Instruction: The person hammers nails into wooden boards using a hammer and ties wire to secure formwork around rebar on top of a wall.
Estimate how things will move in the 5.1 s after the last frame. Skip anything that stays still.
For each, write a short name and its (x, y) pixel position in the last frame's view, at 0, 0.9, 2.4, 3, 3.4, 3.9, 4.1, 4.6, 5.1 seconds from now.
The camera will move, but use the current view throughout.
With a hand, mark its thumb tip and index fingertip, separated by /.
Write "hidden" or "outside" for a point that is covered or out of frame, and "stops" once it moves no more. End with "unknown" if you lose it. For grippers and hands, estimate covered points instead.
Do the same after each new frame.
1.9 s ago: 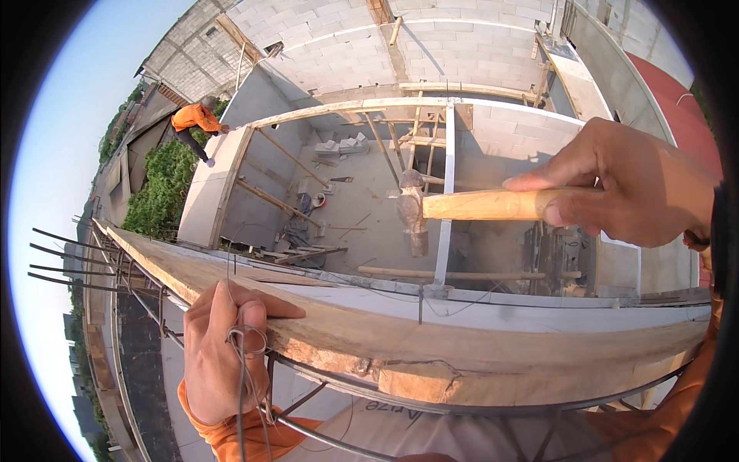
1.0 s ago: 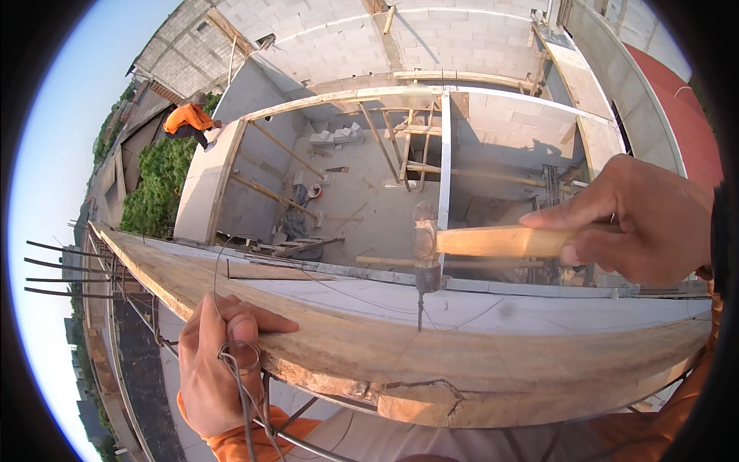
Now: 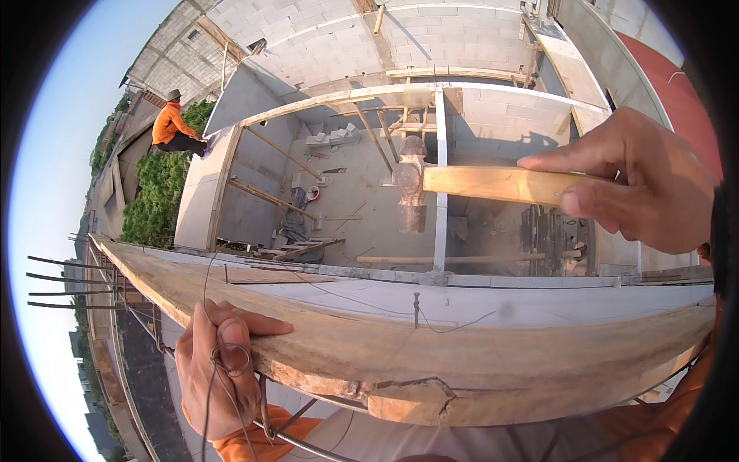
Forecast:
hammer with wooden handle: (479, 181) (462, 100) (482, 218) (472, 150) (477, 135) (469, 217) (472, 224) (673, 377) hidden
thin metal tie wire: (217, 356) (206, 360) (209, 351) (202, 360) (202, 358) (201, 368) (208, 364) (197, 277) (180, 219)
left hand: (222, 319)/(256, 322) (204, 313)/(265, 335) (215, 322)/(253, 330) (200, 330)/(264, 334) (208, 330)/(265, 325) (208, 334)/(253, 334) (211, 325)/(253, 336) (228, 298)/(214, 269) (196, 242)/(205, 233)
right hand: (555, 181)/(538, 153) (558, 138)/(542, 122) (567, 218)/(545, 186) (559, 188)/(546, 168) (567, 183)/(553, 162) (555, 250)/(539, 233) (554, 241)/(541, 216) unknown

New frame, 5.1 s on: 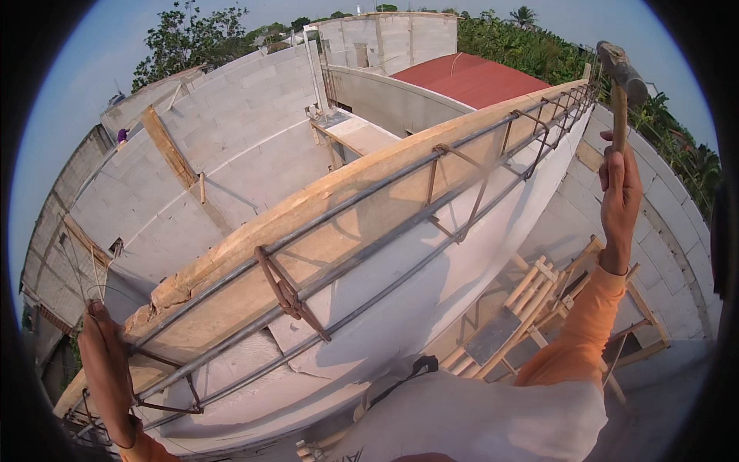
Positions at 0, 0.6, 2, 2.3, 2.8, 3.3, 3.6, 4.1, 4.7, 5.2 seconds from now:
hammer with wooden handle: (620, 102) (555, 182) (421, 188) (438, 181) (451, 179) (425, 232) stops
thin metal tie wire: (90, 300) (77, 274) (76, 279) (88, 277) (73, 313) (123, 235) (123, 182) (81, 227) (94, 393) (88, 347)
left hand: (99, 311)/(106, 319) (74, 295)/(85, 280) (86, 288)/(92, 302) (98, 284)/(102, 302) (58, 289)/(80, 298) (59, 189)/(76, 200) (90, 150)/(105, 153) (39, 263)/(60, 279) unknown
right hand: (616, 152)/(603, 131) (570, 207)/(571, 194) (469, 192)/(470, 168) (476, 190)/(465, 167) (497, 179)/(494, 150) (160, 216)/(170, 186) (145, 250)/(162, 247) (159, 216)/(181, 217) (140, 271)/(132, 260) (131, 254)/(143, 238)

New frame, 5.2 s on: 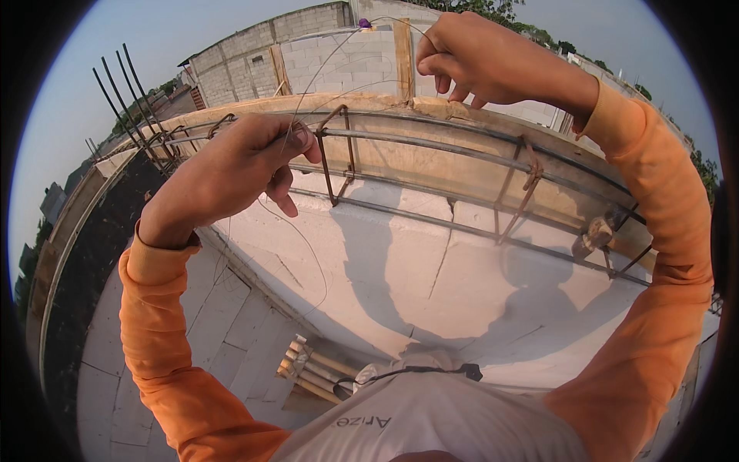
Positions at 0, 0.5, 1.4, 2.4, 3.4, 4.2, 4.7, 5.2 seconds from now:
thin metal tie wire: (323, 69) (346, 49) (438, 59) (445, 98) (445, 116) (441, 114) (437, 112) (431, 113)
left hand: (309, 125)/(307, 160) (325, 74)/(336, 101) (439, 119)/(438, 101) (441, 110)/(451, 102) (442, 112)/(446, 102) (435, 109)/(442, 99) (424, 108)/(440, 97) (427, 114)/(436, 100)
right hand: (426, 63)/(434, 68) (440, 64)/(445, 70) (469, 50)/(459, 52) (455, 90)/(462, 72) (435, 196)/(443, 166) (439, 202)/(429, 159) stops

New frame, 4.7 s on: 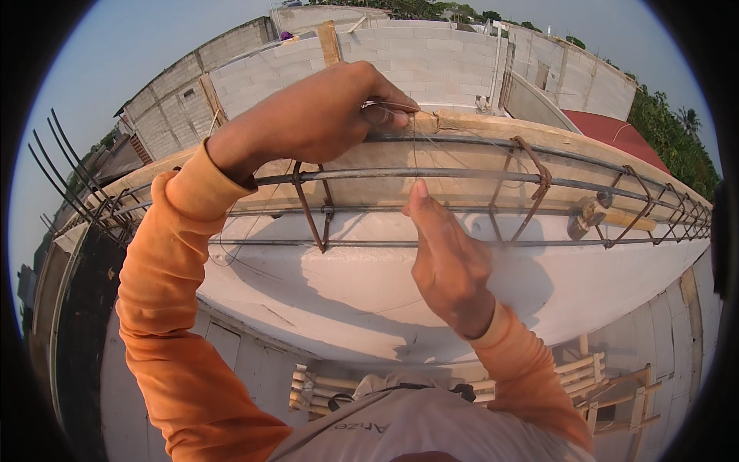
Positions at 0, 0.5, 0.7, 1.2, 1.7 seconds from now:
left hand: (397, 122)/(409, 105) (402, 128)/(405, 109) (401, 110)/(398, 106) (418, 102)/(407, 102) (412, 124)/(416, 112)

